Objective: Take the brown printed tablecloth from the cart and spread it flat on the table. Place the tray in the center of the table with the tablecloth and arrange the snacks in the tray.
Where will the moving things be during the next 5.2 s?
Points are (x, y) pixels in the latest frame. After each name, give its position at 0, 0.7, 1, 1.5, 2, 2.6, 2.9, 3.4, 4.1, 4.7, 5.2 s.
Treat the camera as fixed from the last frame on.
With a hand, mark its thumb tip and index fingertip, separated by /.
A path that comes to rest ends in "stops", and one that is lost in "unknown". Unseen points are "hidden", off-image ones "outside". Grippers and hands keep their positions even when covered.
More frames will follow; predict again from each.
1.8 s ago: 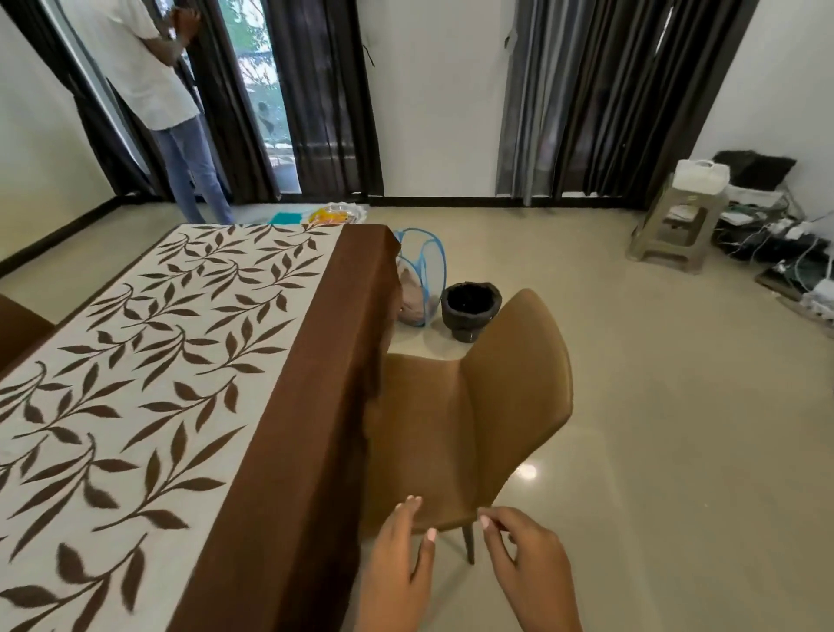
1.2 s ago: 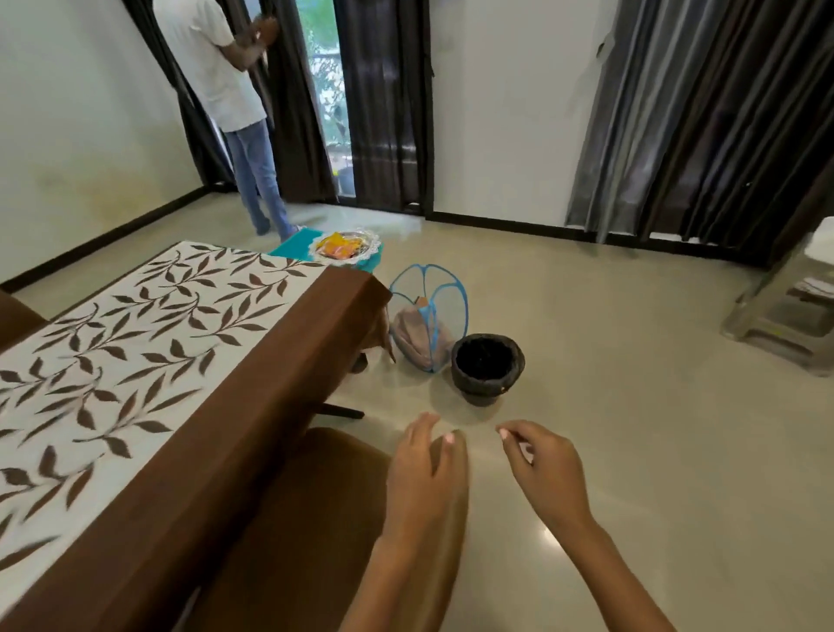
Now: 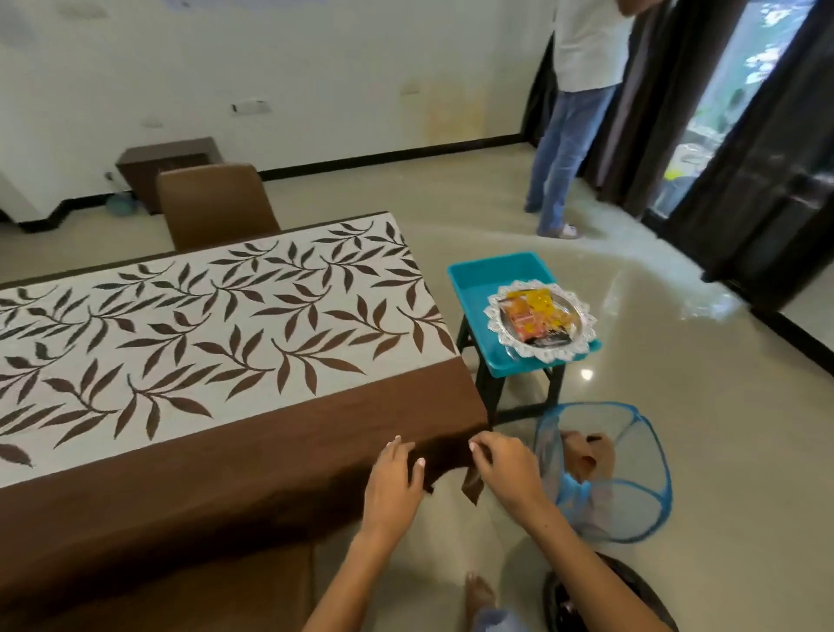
ornate silver tray with snack packets: (541, 319) (541, 319) (541, 319) (541, 319) (541, 319) (535, 316) (535, 326) (534, 320) (487, 255) (313, 275) (171, 296)
handful of peanut shells: (560, 319) (560, 319) (560, 319) (560, 319) (560, 319) (552, 322) (548, 331) (548, 323) (507, 253) (329, 262) (198, 283)
left hand: (422, 456)/(412, 435) (409, 436)/(393, 424) (391, 403)/(370, 402) (398, 417)/(374, 407) (436, 348)/(431, 336) (506, 300)/(501, 290) (502, 303)/(494, 300) (488, 301)/(485, 297) (425, 244)/(425, 235) (235, 287)/(228, 281) (84, 329)/(78, 326)
right hand: (472, 443)/(468, 449) (441, 411)/(442, 388) (429, 379)/(431, 360) (437, 401)/(442, 381) (475, 349)/(473, 345) (577, 334)/(586, 330) (569, 330)/(583, 328) (579, 332)/(592, 318) (546, 258)/(555, 240) (377, 260)/(374, 239) (237, 274)/(235, 250)

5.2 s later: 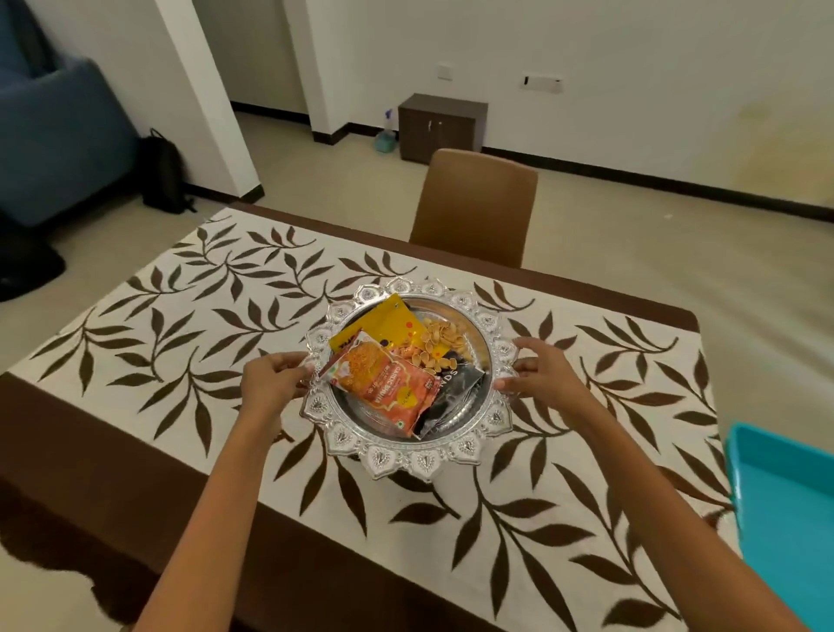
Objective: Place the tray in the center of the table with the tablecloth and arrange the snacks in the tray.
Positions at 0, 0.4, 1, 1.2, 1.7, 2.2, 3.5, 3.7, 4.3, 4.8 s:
ornate silver tray with snack packets: (409, 374) (361, 350) stops
handful of peanut shells: (438, 345) (383, 321) (380, 323) (379, 323) (372, 324) (383, 322) (376, 336) (372, 336) (358, 337) (353, 339)
left hand: (311, 369)/(308, 356) (277, 345)/(276, 335) (277, 350)/(274, 341) (276, 350)/(272, 341) (280, 330)/(277, 317) (325, 331)/(329, 322) (333, 315)/(367, 311) (349, 324)/(369, 318) (370, 326)/(377, 315) (346, 325)/(359, 311)
right hand: (497, 389)/(508, 346) (440, 361)/(449, 326) (434, 361)/(445, 328) (434, 358)/(446, 326) (429, 341)/(431, 308) (380, 355)/(362, 349) (369, 322)/(357, 318) (364, 335)/(352, 334) (358, 340)/(358, 328) (362, 344)/(367, 340)

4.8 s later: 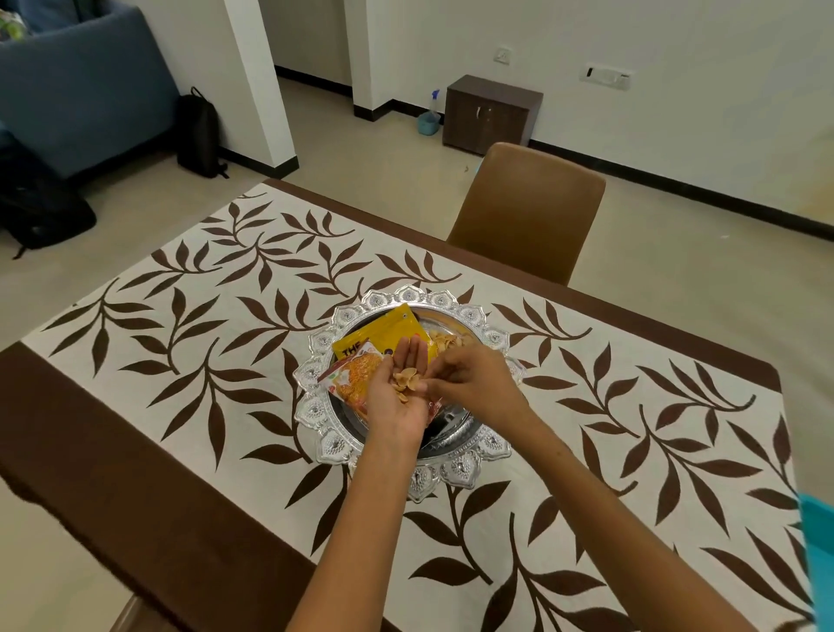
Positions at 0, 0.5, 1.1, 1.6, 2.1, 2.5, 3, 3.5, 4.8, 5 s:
handful of peanut shells: (407, 382) (393, 381) (411, 383) (409, 375) (408, 378) (422, 376) (392, 369) (393, 376) (406, 389) (410, 388)
left hand: (394, 355)/(413, 341) (384, 350)/(410, 337) (402, 356)/(417, 349) (401, 349)/(421, 336) (399, 352)/(421, 339) (422, 355)/(431, 346) (385, 349)/(405, 335) (385, 354)/(409, 342) (395, 363)/(420, 354) (403, 362)/(423, 351)
right hand: (416, 386)/(421, 381) (435, 394)/(418, 373) (417, 360)/(404, 356) (455, 368)/(431, 339) (452, 350)/(441, 343) (425, 358)/(410, 351) (431, 372)/(413, 346) (443, 354)/(437, 352) (452, 376)/(448, 370) (423, 375)/(421, 365)

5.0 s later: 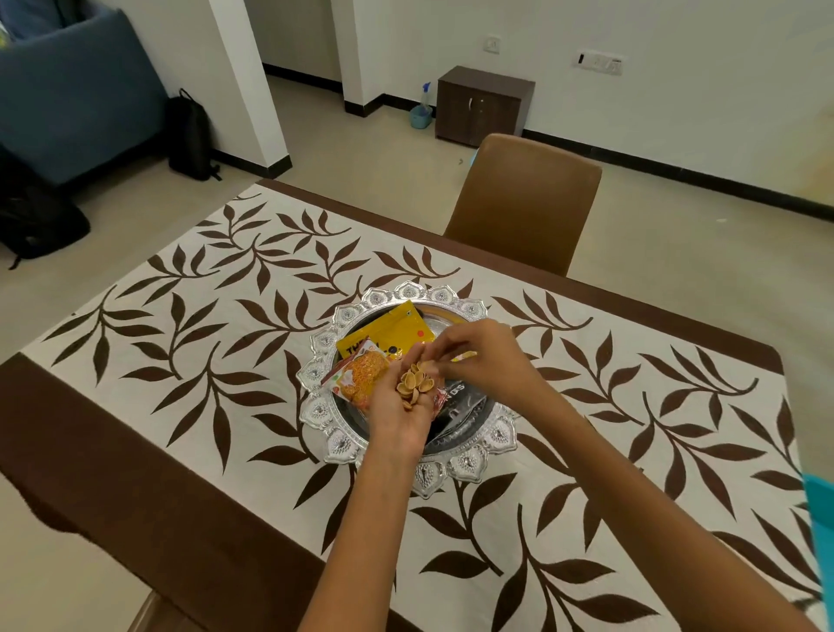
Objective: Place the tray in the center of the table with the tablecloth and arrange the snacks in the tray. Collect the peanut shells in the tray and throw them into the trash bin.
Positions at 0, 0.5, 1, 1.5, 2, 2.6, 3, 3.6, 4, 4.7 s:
handful of peanut shells: (414, 384) (416, 383) (420, 383) (426, 386) (425, 384) (416, 384) (428, 378) (526, 501) outside hidden
left hand: (406, 360)/(425, 348) (407, 357)/(434, 345) (411, 355)/(438, 346) (418, 360)/(446, 351) (418, 355)/(443, 348) (412, 356)/(437, 349) (418, 355)/(442, 349) (517, 466)/(553, 459) outside unknown
right hand: (426, 372)/(425, 362) (486, 346)/(468, 339) (478, 372)/(471, 364) (450, 352)/(451, 348) (455, 342)/(448, 333) (480, 360)/(471, 359) (448, 344)/(435, 333) (576, 473)/(542, 447) outside unknown

